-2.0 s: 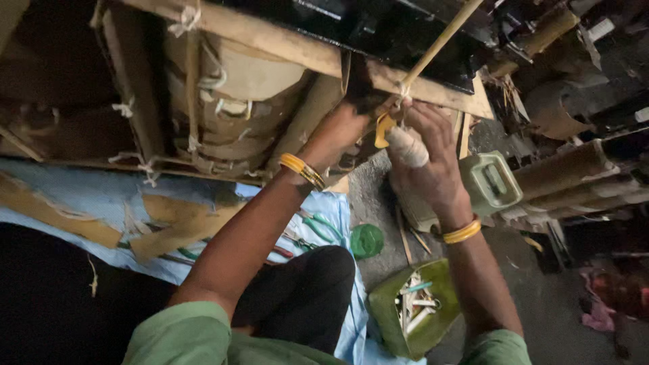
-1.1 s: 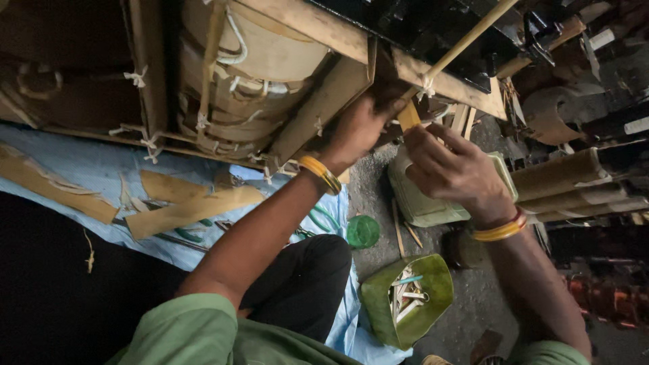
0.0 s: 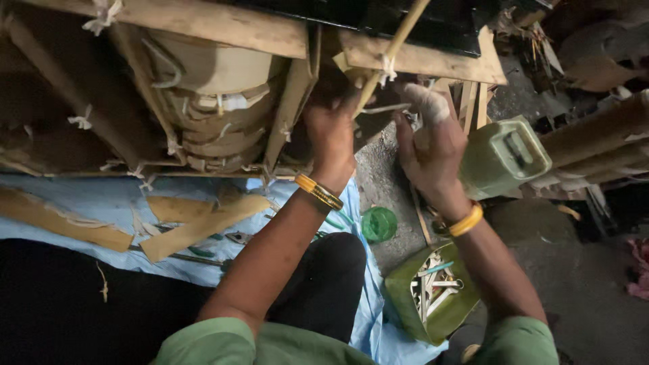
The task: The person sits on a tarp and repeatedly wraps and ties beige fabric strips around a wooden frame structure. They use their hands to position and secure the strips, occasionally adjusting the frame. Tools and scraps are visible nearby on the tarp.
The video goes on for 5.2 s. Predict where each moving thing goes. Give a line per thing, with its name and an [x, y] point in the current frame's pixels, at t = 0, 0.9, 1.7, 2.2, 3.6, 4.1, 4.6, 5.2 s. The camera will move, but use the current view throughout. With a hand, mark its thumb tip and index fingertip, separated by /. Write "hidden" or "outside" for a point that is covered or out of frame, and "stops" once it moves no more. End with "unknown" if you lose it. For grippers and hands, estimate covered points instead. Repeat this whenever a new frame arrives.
short tan wrapping strip: [350, 69] [383, 87] [382, 82] [382, 77] [383, 85] hidden hidden hidden
long tan wrapping strip: [206, 226] [206, 226] [206, 226] [206, 226] [206, 226] [206, 226] [206, 226] [237, 213]
left hand: [358, 96]/[354, 89] [367, 86]/[364, 80] [360, 107]/[364, 108] [353, 101]/[359, 105] [335, 150]/[333, 131] [101, 108]/[64, 80] [119, 150]/[108, 127] [194, 220]/[190, 211]
right hand: [403, 118]/[408, 94] [391, 124]/[377, 116] [369, 102]/[348, 96] [391, 110]/[381, 112] [360, 134]/[397, 108] [359, 157]/[391, 138] [250, 199]/[251, 181] [284, 212]/[282, 204]

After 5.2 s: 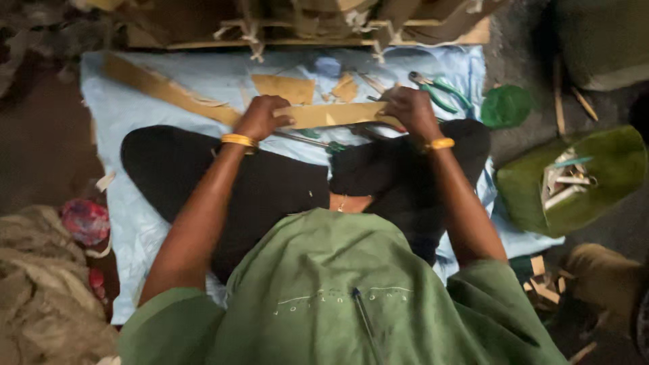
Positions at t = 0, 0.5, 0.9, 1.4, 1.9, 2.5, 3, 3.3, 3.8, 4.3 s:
long tan wrapping strip: [335, 115] [455, 146] [489, 178] [494, 186] [483, 181] [335, 145] [275, 186] [249, 175] [182, 189] [40, 252]
left hand: [292, 119]/[287, 109] [387, 115]/[390, 110] [425, 146]/[434, 143] [433, 152]/[436, 152] [449, 155]/[451, 156] [277, 152]/[282, 144] [236, 185]/[259, 184] [243, 191]/[252, 180] [219, 120]/[224, 103] [144, 113]/[150, 82]
right hand: [387, 110]/[385, 101] [504, 170]/[507, 164] [527, 215]/[526, 209] [528, 213]/[535, 206] [509, 201]/[512, 196] [533, 154]/[568, 140] [479, 140]/[492, 123] [479, 142]/[496, 114] [418, 105]/[461, 47] [208, 103]/[123, 82]

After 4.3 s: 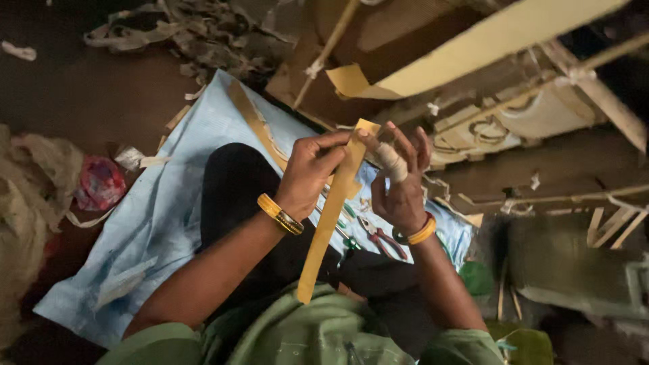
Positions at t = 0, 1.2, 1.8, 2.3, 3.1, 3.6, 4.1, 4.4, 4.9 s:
long tan wrapping strip: [333, 208] [339, 124] [348, 112] [394, 52] [397, 51] [319, 68] outside outside outside
left hand: [347, 151]/[361, 137] outside outside outside outside [356, 7]/outside outside outside outside
right hand: [385, 169]/[378, 138] [376, 25]/[379, 33] [357, 11]/[357, 11] [393, 58]/[392, 54] [394, 49]/[395, 55] outside outside outside [366, 9]/[361, 6]

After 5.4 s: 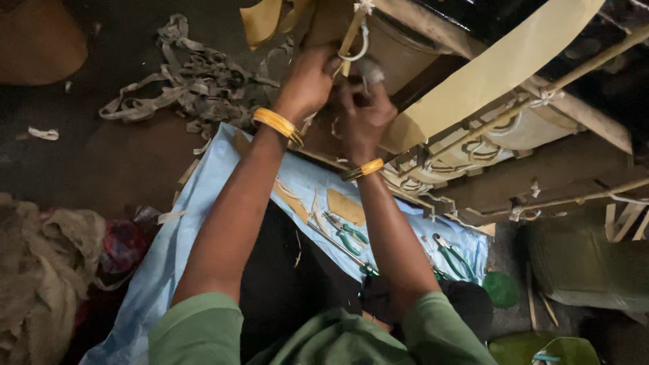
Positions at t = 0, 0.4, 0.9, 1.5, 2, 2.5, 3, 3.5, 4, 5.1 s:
long tan wrapping strip: [346, 65] [349, 68] [369, 94] [317, 100] [268, 76] [270, 6] [342, 2] [344, 4] outside [341, 10]
left hand: [329, 69]/[332, 50] [330, 67]/[332, 50] [344, 61]/[347, 53] [340, 85]/[348, 79] [336, 66]/[338, 77] [342, 59]/[332, 55] [365, 62]/[362, 51] [365, 69]/[362, 54] [363, 68]/[359, 57] [360, 60]/[368, 53]
right hand: [345, 83]/[354, 76] [351, 86]/[364, 73] [363, 111]/[381, 89] [321, 87]/[325, 77] [359, 93]/[363, 77] [370, 75]/[382, 75] [384, 65]/[392, 61] [378, 72]/[393, 61] [379, 69]/[389, 62] [376, 72]/[384, 59]

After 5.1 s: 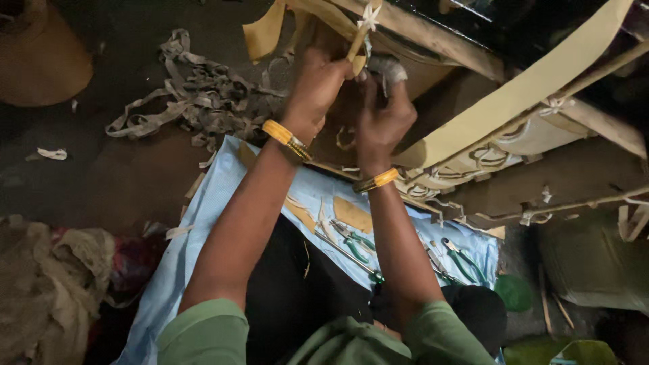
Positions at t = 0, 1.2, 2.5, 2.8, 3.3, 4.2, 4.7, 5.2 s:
long tan wrapping strip: [333, 18] [345, 49] [344, 43] [342, 43] [366, 54] [287, 128] [334, 39] [340, 36]
left hand: [355, 66]/[362, 58] [344, 50]/[341, 37] [343, 47]/[337, 31] [337, 49]/[329, 33] [345, 53]/[335, 24] [321, 85]/[341, 70] [341, 60]/[339, 59] [357, 69]/[348, 59]
right hand: [371, 77]/[377, 63] [358, 66]/[367, 44] [364, 65]/[365, 48] [353, 68]/[363, 51] [375, 92]/[389, 81] [280, 122]/[279, 117] [362, 82]/[359, 91] [370, 96]/[373, 71]

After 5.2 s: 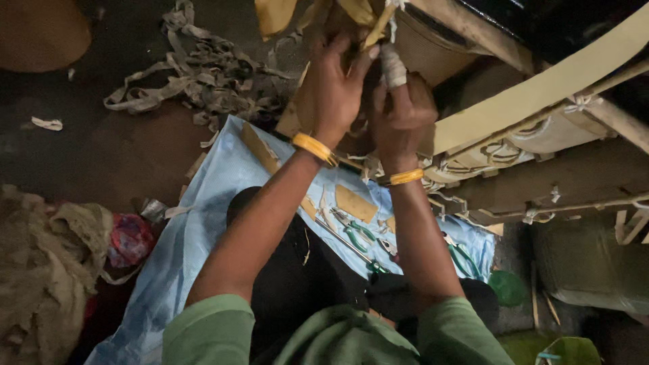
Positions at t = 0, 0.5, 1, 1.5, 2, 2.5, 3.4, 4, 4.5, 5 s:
long tan wrapping strip: [357, 12] [361, 15] [367, 44] [357, 31] [366, 31] [374, 32] [391, 68] [333, 9] [363, 6] [366, 3]
left hand: [372, 49]/[362, 39] [367, 45]/[358, 33] [349, 48]/[348, 29] [358, 50]/[338, 17] [348, 41]/[351, 8] [358, 36]/outside [356, 49]/[347, 22] [348, 66]/[342, 42] [365, 41]/[364, 35] [372, 46]/[358, 15]
right hand: [384, 78]/[390, 52] [376, 64]/[385, 51] [377, 57]/[387, 37] [368, 51]/[375, 36] [368, 38]/[373, 20] [384, 54]/[395, 39] [405, 100]/[405, 116] [331, 111]/[331, 89] [391, 54]/[409, 39] [394, 51]/[425, 30]

